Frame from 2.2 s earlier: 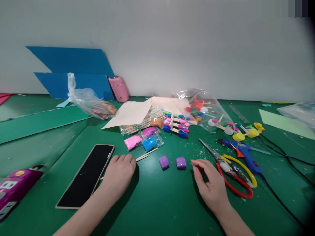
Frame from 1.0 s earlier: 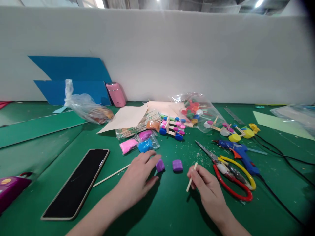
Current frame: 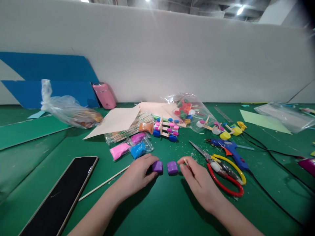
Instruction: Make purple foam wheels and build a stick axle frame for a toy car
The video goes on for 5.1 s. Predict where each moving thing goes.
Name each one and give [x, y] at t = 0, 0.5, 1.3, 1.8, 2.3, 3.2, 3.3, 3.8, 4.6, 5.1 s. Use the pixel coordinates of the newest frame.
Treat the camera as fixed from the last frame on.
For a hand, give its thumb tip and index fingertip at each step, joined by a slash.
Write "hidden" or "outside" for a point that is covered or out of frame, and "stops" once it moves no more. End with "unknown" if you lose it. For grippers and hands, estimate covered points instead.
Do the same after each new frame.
short wooden stick: [188, 165] [178, 166] [186, 155] [188, 162] [176, 171] [167, 168] [167, 169] [174, 160] [163, 168] [164, 166]
purple foam wheel: [157, 167] [156, 167] [155, 166] [156, 163] [156, 163] [156, 163] [156, 163] [156, 163] [151, 165] [151, 165]
left hand: [157, 171]/[162, 167] [155, 171]/[163, 166] [154, 171]/[161, 162] [156, 168]/[159, 160] [174, 182]/[173, 197] [164, 172]/[169, 175] [165, 173]/[170, 175] [162, 173]/[163, 162] [152, 169]/[157, 167] [152, 171]/[160, 165]
right hand: [181, 168]/[177, 165] [174, 172]/[170, 165] [182, 161]/[179, 153] [190, 153]/[183, 161] [181, 164]/[175, 169] [178, 169]/[173, 167] [177, 170]/[172, 167] [180, 162]/[176, 161] [173, 167]/[169, 167] [173, 167]/[169, 165]

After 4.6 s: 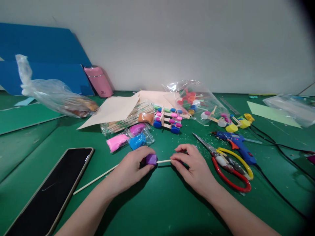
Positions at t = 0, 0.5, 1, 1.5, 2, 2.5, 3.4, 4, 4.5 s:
short wooden stick: [165, 161] [166, 160] [165, 159] [164, 159] [163, 158] [166, 158] [167, 155] [166, 157] [166, 157]
left hand: [152, 163]/[158, 161] [152, 165]/[161, 158] [158, 165]/[161, 158] [157, 164]/[161, 158] [159, 162]/[163, 159] [159, 160]/[163, 162] [161, 157]/[163, 159] [160, 159]/[164, 160] [159, 159]/[162, 161]
right hand: [175, 161]/[171, 160] [176, 160]/[171, 159] [175, 160]/[170, 159] [174, 159]/[170, 159] [173, 159]/[169, 158] [174, 160]/[169, 157] [174, 168]/[172, 145] [173, 168]/[171, 148] [174, 167]/[170, 151]

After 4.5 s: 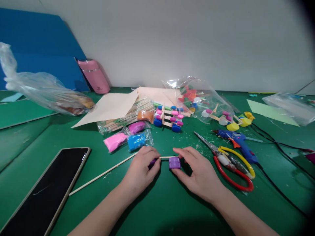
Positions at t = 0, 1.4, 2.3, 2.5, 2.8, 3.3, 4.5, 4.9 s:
short wooden stick: [167, 157] [167, 154] [163, 159] [161, 159] [161, 159] [169, 157] [172, 170] [179, 162]
purple foam wheel: [153, 162] [152, 162] [147, 164] stops
left hand: [160, 159]/[164, 162] [159, 162]/[164, 156] [150, 167]/[156, 161] [149, 167]/[156, 160] [150, 171]/[155, 154] [160, 173]/[163, 155] [176, 164]/[182, 171] [179, 160]/[185, 170]
right hand: [176, 168]/[172, 151] [176, 154]/[170, 157] [176, 160]/[168, 159] [173, 161]/[166, 161] [174, 160]/[166, 160] [182, 160]/[172, 161] [222, 159]/[216, 153] [241, 176]/[235, 157]

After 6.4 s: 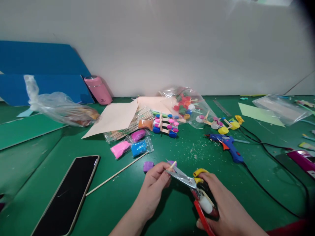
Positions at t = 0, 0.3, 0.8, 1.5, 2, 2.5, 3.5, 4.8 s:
short wooden stick: [171, 167] [174, 170] [174, 172] [175, 175] [176, 173] [175, 165] [171, 168] [177, 178]
red and yellow scissors: [201, 197] [200, 196] [200, 200] [201, 205] [201, 202] [204, 192] [196, 196] [202, 202]
left hand: [170, 170]/[174, 176] [173, 174]/[176, 175] [172, 176]/[175, 179] [174, 178]/[175, 185] [171, 171]/[176, 181] [168, 175]/[169, 164] [168, 172]/[172, 174] [175, 180]/[173, 187]
right hand: [205, 216]/[198, 177] [204, 215]/[195, 178] [201, 217]/[194, 180] [199, 214]/[193, 189] [200, 207]/[197, 196] [202, 215]/[195, 197] [195, 217]/[192, 188] [200, 209]/[195, 194]

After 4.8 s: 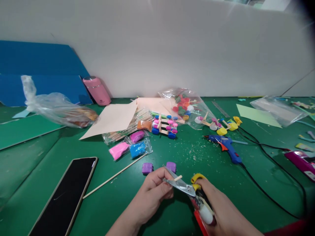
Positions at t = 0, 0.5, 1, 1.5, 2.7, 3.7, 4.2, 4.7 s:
short wooden stick: [176, 180] [176, 179] [176, 178] [175, 175] [173, 172] [175, 173] [175, 175] [175, 176]
red and yellow scissors: [201, 204] [201, 203] [201, 203] [201, 200] [199, 198] [200, 198] [201, 200] [201, 197]
left hand: [174, 182]/[172, 189] [172, 181]/[171, 187] [173, 180]/[172, 185] [171, 174]/[173, 181] [169, 174]/[168, 180] [173, 176]/[172, 182] [173, 180]/[170, 185] [173, 180]/[171, 184]
right hand: [200, 211]/[195, 196] [200, 211]/[195, 191] [200, 212]/[195, 193] [200, 207]/[194, 194] [195, 211]/[192, 193] [196, 207]/[196, 196] [197, 211]/[194, 187] [199, 203]/[197, 189]

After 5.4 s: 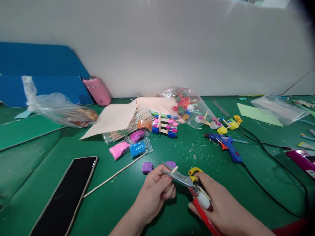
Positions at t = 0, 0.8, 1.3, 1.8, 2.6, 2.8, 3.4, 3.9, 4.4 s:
short wooden stick: [173, 171] [174, 171] [167, 167] [173, 168] [178, 178] [179, 179] [173, 174] [173, 173] [188, 173]
red and yellow scissors: [198, 193] [200, 196] [203, 191] [201, 195] [203, 215] [209, 209] [227, 191] [225, 181] [219, 184]
left hand: [171, 175]/[170, 181] [170, 175]/[171, 180] [166, 171]/[168, 179] [171, 175]/[174, 180] [173, 188]/[178, 190] [175, 189]/[180, 192] [172, 173]/[178, 180] [172, 172]/[178, 176] [183, 177]/[192, 179]
right hand: [195, 203]/[195, 191] [198, 209]/[196, 188] [200, 205]/[197, 183] [198, 214]/[199, 203] [200, 232]/[190, 227] unknown

